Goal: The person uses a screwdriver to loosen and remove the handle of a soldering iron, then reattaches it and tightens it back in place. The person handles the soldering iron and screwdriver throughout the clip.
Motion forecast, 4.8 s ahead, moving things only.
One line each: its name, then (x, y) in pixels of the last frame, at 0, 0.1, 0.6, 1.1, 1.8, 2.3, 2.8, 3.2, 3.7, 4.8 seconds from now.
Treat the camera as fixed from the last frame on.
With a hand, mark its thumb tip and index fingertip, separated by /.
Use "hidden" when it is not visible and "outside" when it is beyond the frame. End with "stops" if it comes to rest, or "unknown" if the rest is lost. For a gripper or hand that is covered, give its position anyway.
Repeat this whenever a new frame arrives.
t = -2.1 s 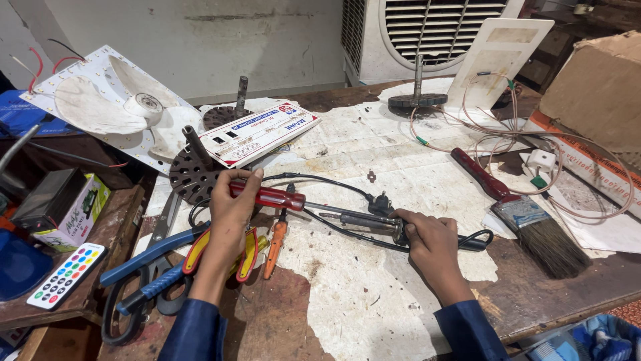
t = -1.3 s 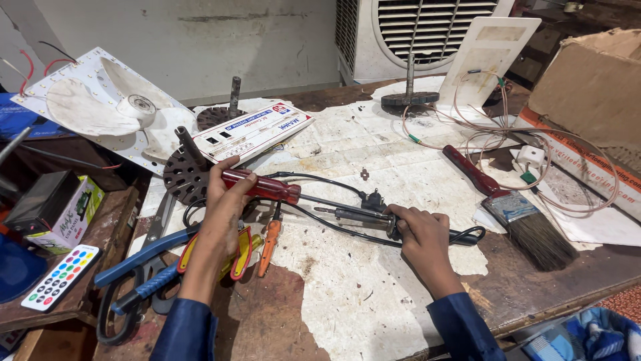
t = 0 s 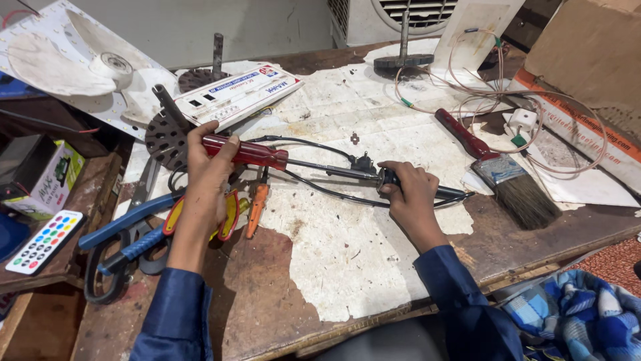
left hand: (233, 138)/(218, 125) (236, 138)/(217, 128) (235, 139)/(216, 128) (236, 143)/(219, 126) (238, 137)/(220, 128) (243, 138)/(217, 124) (243, 141)/(219, 122) (236, 134)/(219, 120) (234, 126)/(220, 115) (241, 136)/(226, 114)

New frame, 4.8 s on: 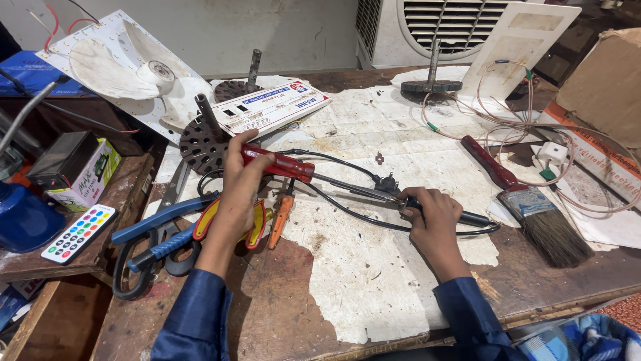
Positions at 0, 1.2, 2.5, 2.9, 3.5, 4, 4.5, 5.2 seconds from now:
red-handled screwdriver: (304, 171) (298, 184) (288, 177) (286, 179) (289, 179) (296, 188) stops
black-handled soldering iron with cord: (407, 205) (405, 204) (406, 204) (404, 202) (402, 210) (400, 221) stops
left hand: (271, 153)/(258, 131) (263, 143)/(244, 144) (242, 140)/(225, 145) (239, 142)/(223, 147) (240, 139)/(225, 144) (251, 147)/(235, 149) (247, 151)/(234, 153) (252, 152)/(240, 156)

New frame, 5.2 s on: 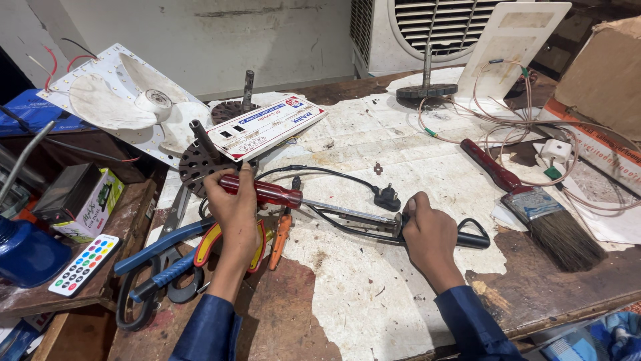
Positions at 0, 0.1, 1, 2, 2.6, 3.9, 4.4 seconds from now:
left hand: (247, 167)/(236, 172) (246, 163)/(240, 167) (252, 161)/(244, 161) (246, 166)/(241, 169) (245, 165)/(242, 168) (249, 167)/(249, 165) (241, 168)/(238, 167)

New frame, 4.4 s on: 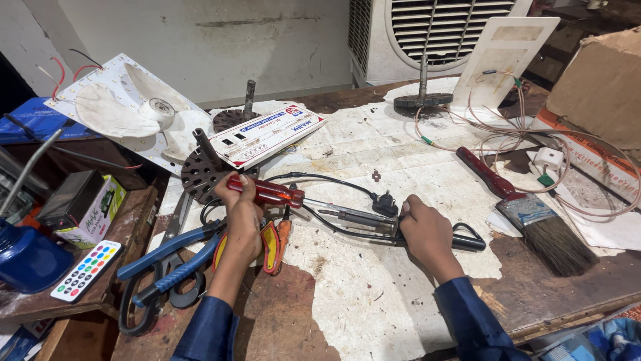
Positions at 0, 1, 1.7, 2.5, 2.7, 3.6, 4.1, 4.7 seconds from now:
left hand: (242, 175)/(239, 174) (249, 168)/(239, 158) (260, 170)/(236, 169) (268, 174)/(244, 170) (266, 177)/(251, 180) (268, 166)/(240, 158) (282, 173)/(236, 155) (272, 166)/(244, 155)
right hand: (408, 212)/(407, 211) (409, 209)/(410, 211) (412, 207)/(413, 212) (415, 212)/(415, 213) (417, 213)/(419, 214) stops

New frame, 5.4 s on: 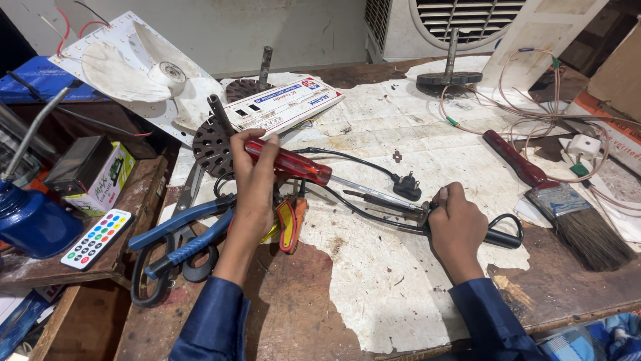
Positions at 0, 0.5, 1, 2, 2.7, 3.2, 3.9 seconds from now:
left hand: (274, 137)/(264, 133) (276, 139)/(262, 129) (274, 143)/(261, 131) (278, 152)/(266, 146) (274, 150)/(266, 134) (275, 141)/(258, 117) (283, 153)/(268, 131)

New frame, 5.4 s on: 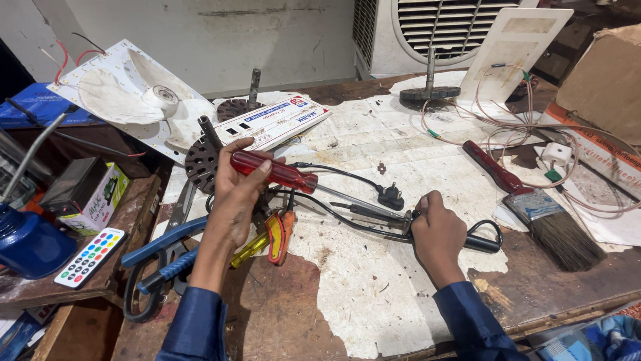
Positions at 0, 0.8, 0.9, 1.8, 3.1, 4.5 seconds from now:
left hand: (267, 167)/(252, 145) (269, 165)/(251, 145) (266, 162)/(256, 147) (260, 166)/(245, 154) (255, 154)/(256, 144) (257, 158)/(250, 146)

